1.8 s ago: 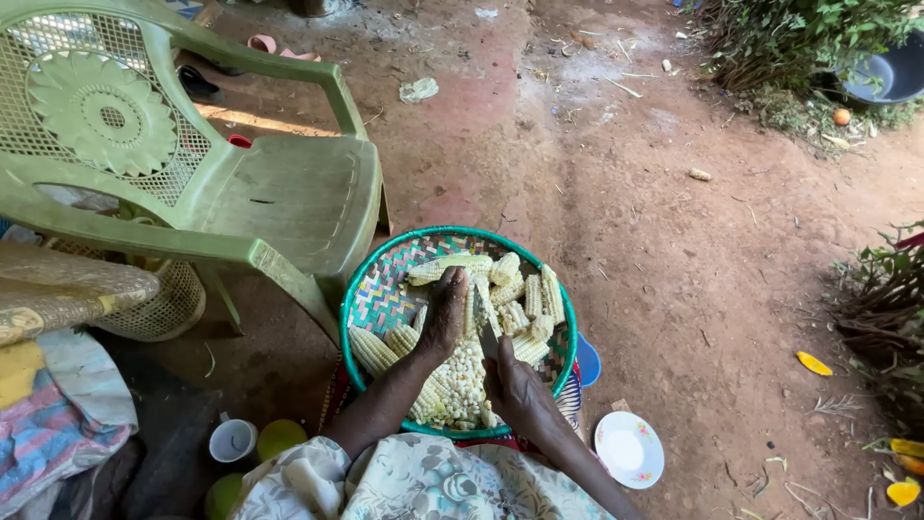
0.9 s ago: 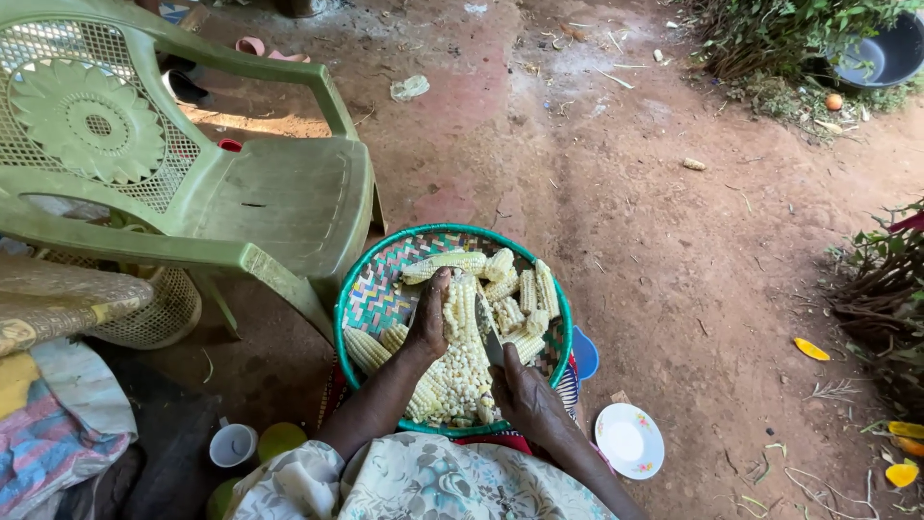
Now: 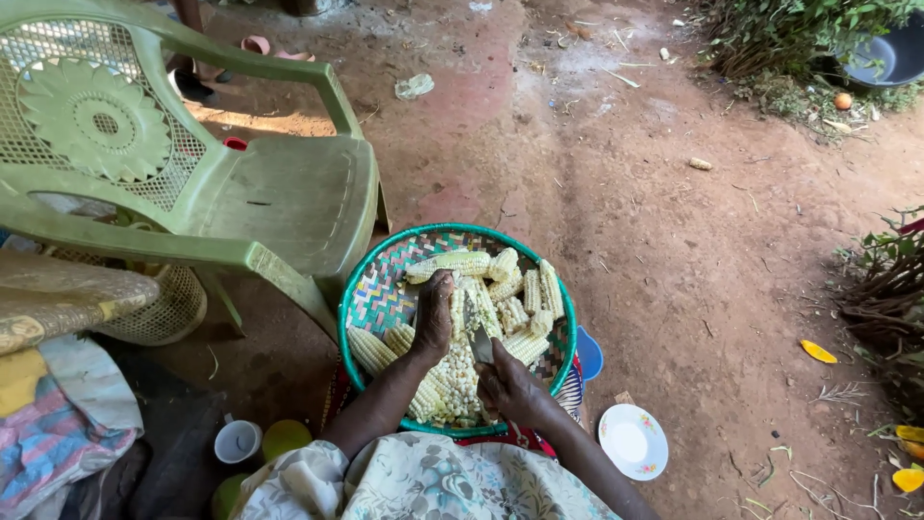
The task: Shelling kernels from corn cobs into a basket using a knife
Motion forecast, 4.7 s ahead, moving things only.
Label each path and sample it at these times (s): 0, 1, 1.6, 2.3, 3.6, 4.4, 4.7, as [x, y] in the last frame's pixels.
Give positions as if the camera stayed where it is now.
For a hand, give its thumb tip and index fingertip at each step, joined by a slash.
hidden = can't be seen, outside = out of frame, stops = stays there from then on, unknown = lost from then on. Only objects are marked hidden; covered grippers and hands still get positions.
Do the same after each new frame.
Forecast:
partly shelled white corn cob: [458, 309] [461, 305] [453, 304] [456, 305] [461, 297] [468, 287] [462, 283]
left hand: [447, 280]/[439, 295] [443, 286]/[450, 268] [435, 276]/[440, 267] [440, 276]/[440, 262] [458, 316]/[444, 262] [439, 258]/[452, 250] [437, 248]/[470, 259]
right hand: [478, 362]/[488, 388] [492, 383]/[497, 370] [476, 375]/[480, 346] [480, 378]/[498, 347] [495, 379]/[501, 363] [471, 364]/[479, 359] [493, 372]/[509, 340]

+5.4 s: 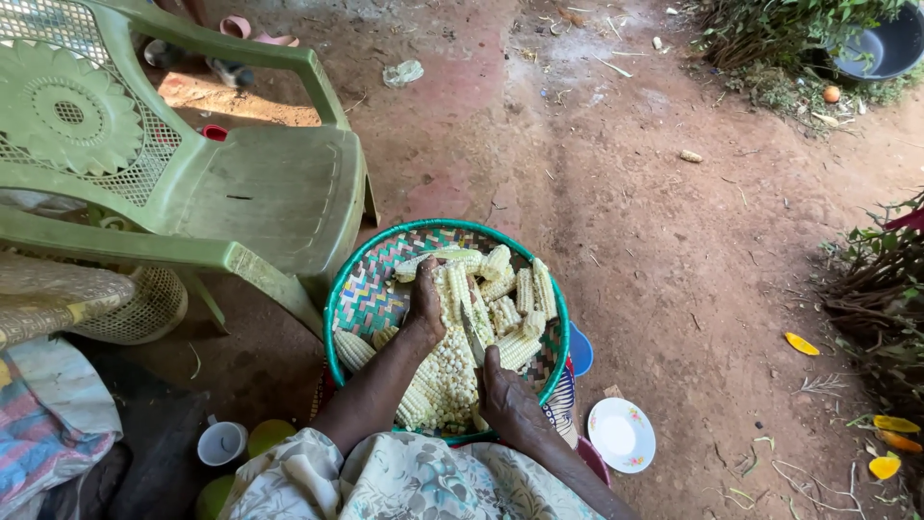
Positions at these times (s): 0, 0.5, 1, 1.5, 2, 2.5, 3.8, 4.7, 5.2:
partly shelled white corn cob: [452, 295] [448, 290] [455, 299] [459, 304] [458, 300] [461, 306] [465, 315] [457, 317] [460, 307]
left hand: [430, 259]/[449, 260] [429, 260]/[464, 275] [441, 266]/[459, 270] [441, 269]/[456, 269] [445, 268]/[460, 270] [446, 278]/[460, 279] [455, 277]/[464, 275] [450, 278]/[456, 274] [447, 270]/[462, 279]
right hand: [476, 378]/[482, 364] [474, 375]/[481, 354] [484, 375]/[499, 347] [478, 370]/[488, 348] [480, 368]/[488, 339] [477, 363]/[488, 344] [494, 371]/[508, 341] [478, 375]/[487, 347] [477, 375]/[491, 338]

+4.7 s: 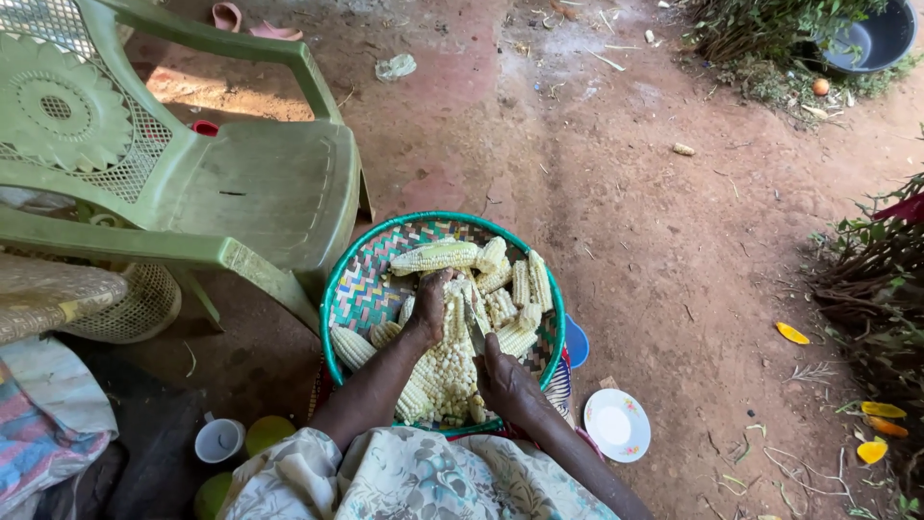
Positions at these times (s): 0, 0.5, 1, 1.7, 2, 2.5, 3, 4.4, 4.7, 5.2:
partly shelled white corn cob: [455, 308] [457, 298] [454, 302] [452, 303] [450, 301] [447, 295] [442, 294] [458, 307] stops
left hand: [447, 270]/[453, 265] [445, 260]/[459, 270] [442, 263]/[452, 270] [440, 266]/[447, 264] [428, 264]/[444, 270] [421, 256]/[439, 260] [419, 253]/[437, 262] [450, 261]/[463, 276] [448, 260]/[468, 279] [449, 268]/[464, 284]
right hand: [476, 365]/[485, 337] [474, 366]/[489, 329] [481, 370]/[487, 358] [475, 372]/[479, 365] [474, 363]/[485, 331] [469, 363]/[478, 330] [474, 370]/[479, 350] [486, 361]/[496, 343] [485, 370]/[501, 342] [478, 366]/[496, 336]

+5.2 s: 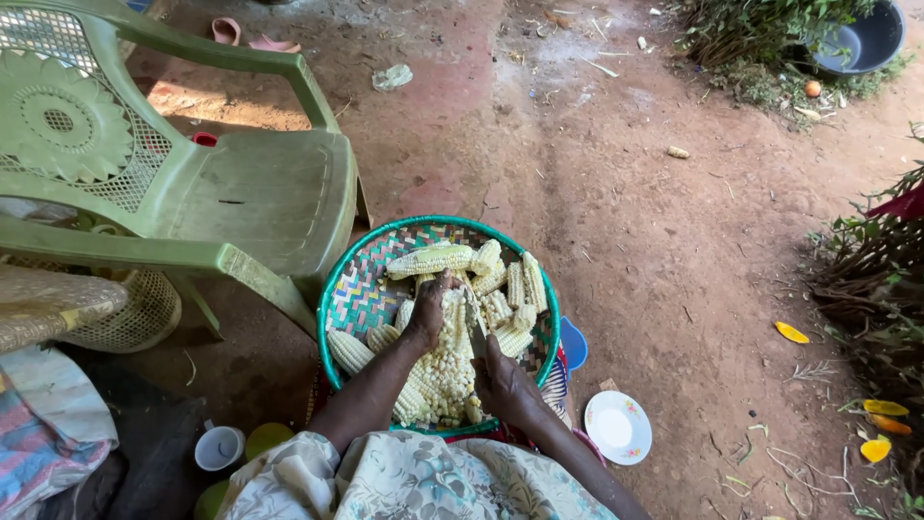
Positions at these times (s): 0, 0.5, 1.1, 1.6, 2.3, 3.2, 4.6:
partly shelled white corn cob: [453, 315] [450, 309] [449, 311] [451, 302] [441, 302] [443, 297] [457, 311]
left hand: [445, 271]/[461, 286] [437, 261]/[451, 267] [439, 258]/[466, 285] [428, 263]/[448, 274] [420, 251]/[456, 275] [413, 254]/[438, 265] [452, 266]/[471, 291]
right hand: [476, 367]/[492, 336] [485, 369]/[487, 351] [482, 383]/[488, 351] [470, 370]/[475, 360] [474, 377]/[487, 346] [472, 368]/[474, 350] [492, 369]/[478, 342]

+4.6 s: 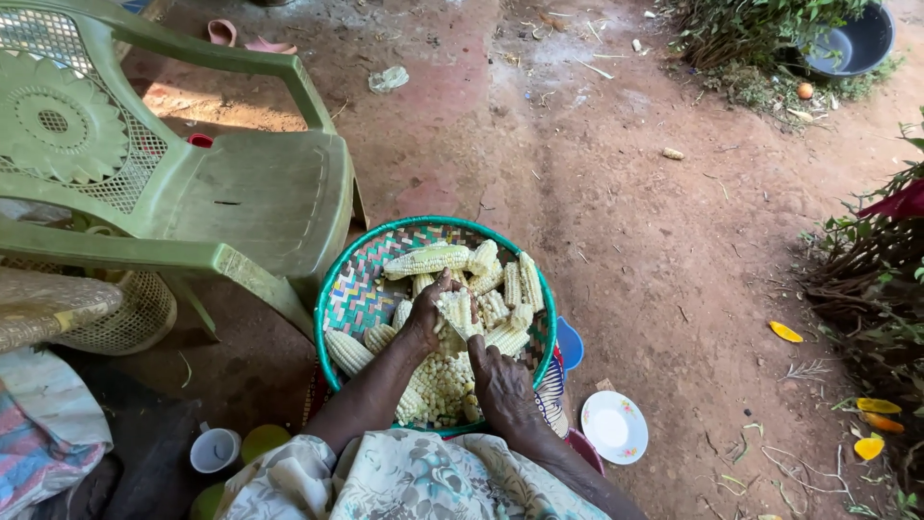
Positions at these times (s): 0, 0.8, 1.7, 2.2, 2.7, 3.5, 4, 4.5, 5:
kitchen knife: [469, 329] [479, 344] [470, 342] [472, 341] [474, 350] [469, 345] [476, 341] [464, 347] [465, 344]
partly shelled white corn cob: [453, 313] [449, 321] [445, 321] [447, 316] [444, 315] [443, 312] [433, 299] [438, 311] [437, 307]
left hand: [449, 269]/[467, 294] [431, 257]/[468, 299] [431, 262]/[464, 298] [427, 266]/[450, 282] [424, 256]/[452, 284] [402, 266]/[438, 285] [400, 255]/[426, 269] [413, 256]/[446, 277] [406, 260]/[433, 272]
right hand: [489, 371]/[475, 345] [478, 372]/[485, 349] [468, 373]/[479, 337] [471, 367]/[475, 348] [476, 380]/[482, 352] [466, 372]/[478, 340] [477, 369]/[491, 345] [463, 375]/[470, 369] [465, 372]/[474, 342]

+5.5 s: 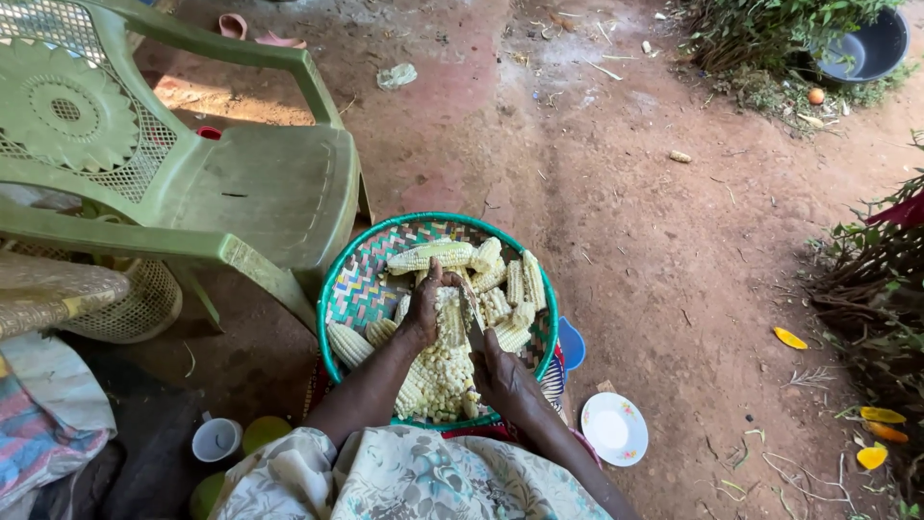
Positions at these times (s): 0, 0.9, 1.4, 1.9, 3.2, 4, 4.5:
kitchen knife: [476, 335] [482, 339] [486, 337] [506, 310] [481, 325] [475, 334] [473, 337]
partly shelled white corn cob: [449, 315] [458, 308] [458, 302] [474, 300] [462, 301] stops
left hand: [422, 260]/[455, 286] [460, 278]/[466, 287] [440, 258]/[467, 284] [458, 260]/[466, 273] [448, 265]/[452, 270] [437, 261]/[439, 255] [444, 262]/[441, 256]
right hand: [472, 370]/[484, 324] [474, 360]/[472, 358] [477, 355]/[488, 336] [476, 318]/[492, 313] [478, 342]/[481, 323] [476, 360]/[479, 360] [470, 358]/[475, 352]

